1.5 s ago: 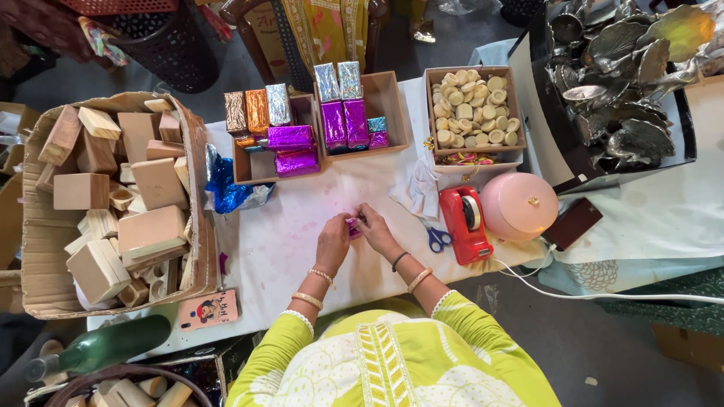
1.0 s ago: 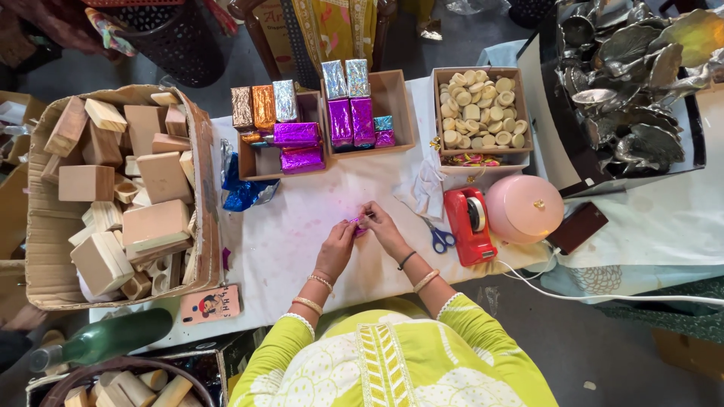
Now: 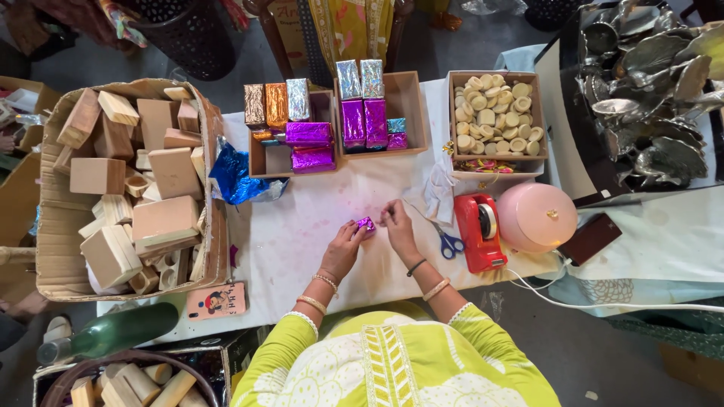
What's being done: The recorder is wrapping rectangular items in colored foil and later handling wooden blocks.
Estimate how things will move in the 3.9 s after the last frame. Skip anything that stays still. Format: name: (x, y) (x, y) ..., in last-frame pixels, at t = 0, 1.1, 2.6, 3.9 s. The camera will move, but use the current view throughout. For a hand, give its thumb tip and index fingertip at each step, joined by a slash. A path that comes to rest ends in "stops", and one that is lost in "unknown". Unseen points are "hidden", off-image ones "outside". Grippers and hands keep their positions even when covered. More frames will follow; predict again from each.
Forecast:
right hand: (382, 211)/(384, 209) (367, 224)/(369, 222) (368, 223)/(375, 215) (367, 220)/(369, 216)

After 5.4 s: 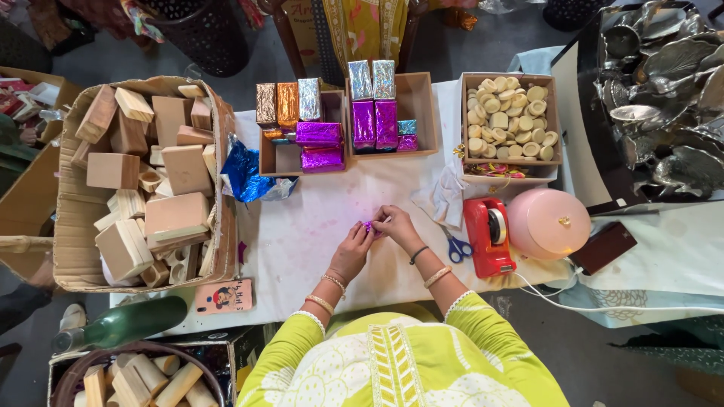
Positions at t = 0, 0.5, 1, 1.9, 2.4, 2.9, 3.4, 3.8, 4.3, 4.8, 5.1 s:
right hand: (374, 223)/(376, 221) (374, 222)/(379, 216) (374, 225)/(378, 221) (383, 228)/(384, 224) (380, 239)/(377, 232) (403, 258)/(399, 247) (510, 267)/(524, 258) (506, 256)/(509, 251) (504, 256)/(507, 256) (508, 257)/(513, 257) (505, 264)/(512, 263)

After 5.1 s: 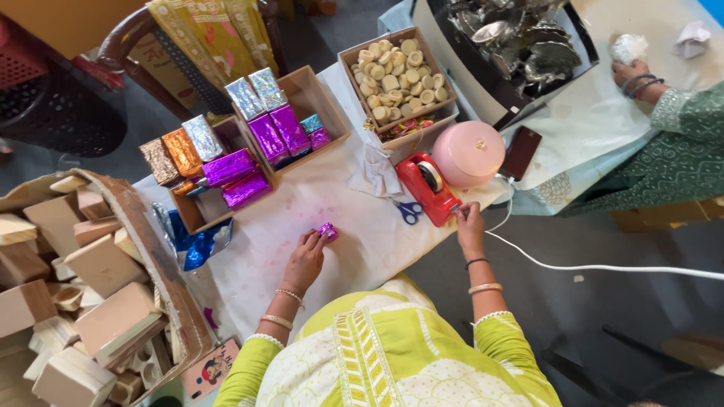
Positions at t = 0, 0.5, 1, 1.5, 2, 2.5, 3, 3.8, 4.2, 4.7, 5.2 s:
magenta foil-wrapped block: (327, 232) (331, 232) (330, 231) (325, 234) (322, 234) (326, 231) (326, 233) (328, 235) (327, 236) (329, 240) (353, 248)
left hand: (319, 251)/(326, 234) (325, 253)/(330, 235) (324, 252)/(328, 235) (323, 254)/(328, 237) (321, 254)/(325, 237) (322, 252)/(323, 241) (322, 252)/(322, 239) (323, 252)/(322, 235) (323, 249)/(317, 233) (330, 251)/(320, 235) (347, 275)/(343, 254)
right hand: (458, 209)/(464, 206) (465, 211)/(470, 210) (435, 233)/(436, 232) (330, 234)/(332, 229) (327, 231)/(329, 228) (325, 234)/(325, 228) (327, 233)/(332, 225) (341, 236)/(347, 227) (333, 231)/(334, 222) (351, 226)/(348, 230) (358, 245)/(351, 242)

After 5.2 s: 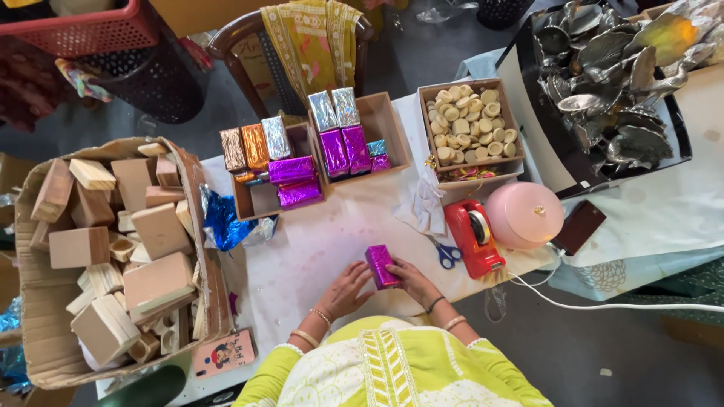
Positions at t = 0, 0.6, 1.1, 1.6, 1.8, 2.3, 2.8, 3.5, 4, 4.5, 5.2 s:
magenta foil-wrapped block: (381, 267) (412, 159) (381, 120) (374, 133) (374, 132) (372, 127) (378, 133) (375, 128) (369, 129) stops
left hand: (372, 293)/(373, 271) (344, 291)/(340, 262) (346, 292)/(342, 261) (347, 291)/(344, 261) (348, 291)/(345, 261) (348, 290)/(344, 259) (348, 290)/(345, 259) (347, 291)/(345, 261) (348, 292)/(345, 262) (341, 290)/(341, 258) (291, 276)/(291, 275)
right hand: (388, 266)/(381, 261) (408, 176)/(422, 153) (381, 132)/(385, 113) (377, 133)/(371, 129) (381, 126)/(375, 125) (381, 121)/(379, 117) (375, 133)/(383, 129) (376, 126)/(379, 117) (386, 155)/(391, 147) (393, 283)/(387, 268) (390, 275)/(385, 263)

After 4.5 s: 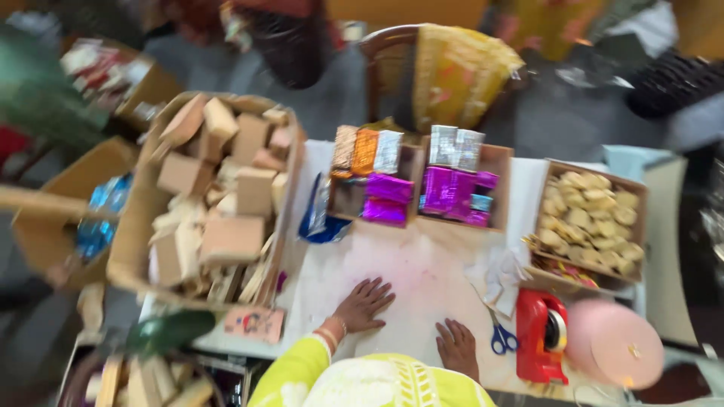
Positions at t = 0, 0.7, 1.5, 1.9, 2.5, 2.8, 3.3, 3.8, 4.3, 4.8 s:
wooden block with two round holes: hidden hidden hidden (217, 293) (335, 304) (403, 304) (396, 299) (399, 303) (383, 307) (391, 303)
flat wooden lid: hidden hidden hidden hidden (365, 281) (434, 285) stops
white wiping cloth: (499, 275) (499, 275) (499, 275) (499, 275) (499, 275) (499, 275) (499, 275) (449, 266) (382, 294) (393, 290)
left hand: (382, 325)/(393, 294) (342, 296)/(342, 295) (239, 289)/(212, 282) (224, 299)/(204, 293) (328, 312)/(331, 296) (398, 317)/(401, 291) (389, 312)/(390, 280) (390, 316)/(392, 288) (377, 315)/(384, 297) (383, 315)/(387, 288)
right hand: (437, 341)/(437, 324) (437, 332)/(437, 318) (438, 335)/(437, 322) (439, 333)/(439, 321) (442, 337)/(442, 326) (444, 339)/(444, 328) (464, 312)/(469, 303) (454, 276)/(455, 269) (390, 315)/(386, 311) (404, 318)/(402, 306)

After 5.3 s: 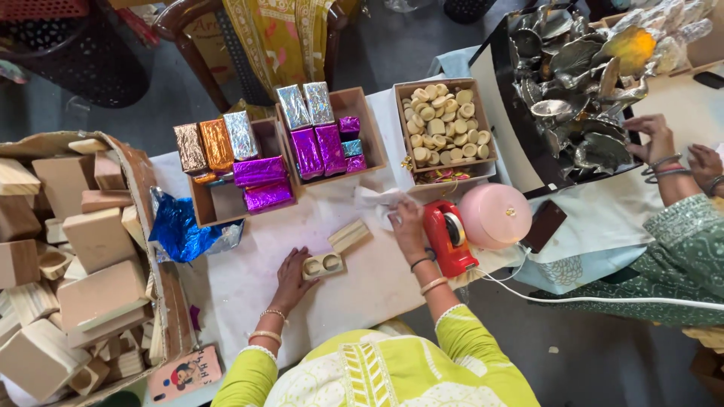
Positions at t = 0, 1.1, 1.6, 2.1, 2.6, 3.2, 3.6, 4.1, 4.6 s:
small round wooden cap: hidden (434, 154) (314, 265) stops
small round wooden cap: hidden hidden hidden hidden (434, 140) (355, 249) (333, 265) stops
right hand: (391, 215)/(392, 208) (426, 156)/(435, 158) (322, 268)/(313, 261) (394, 190)/(396, 185) (425, 150)/(434, 142) (355, 247)/(350, 242) (331, 263)/(335, 258) (354, 248)/(356, 228) (331, 240)/(331, 213)

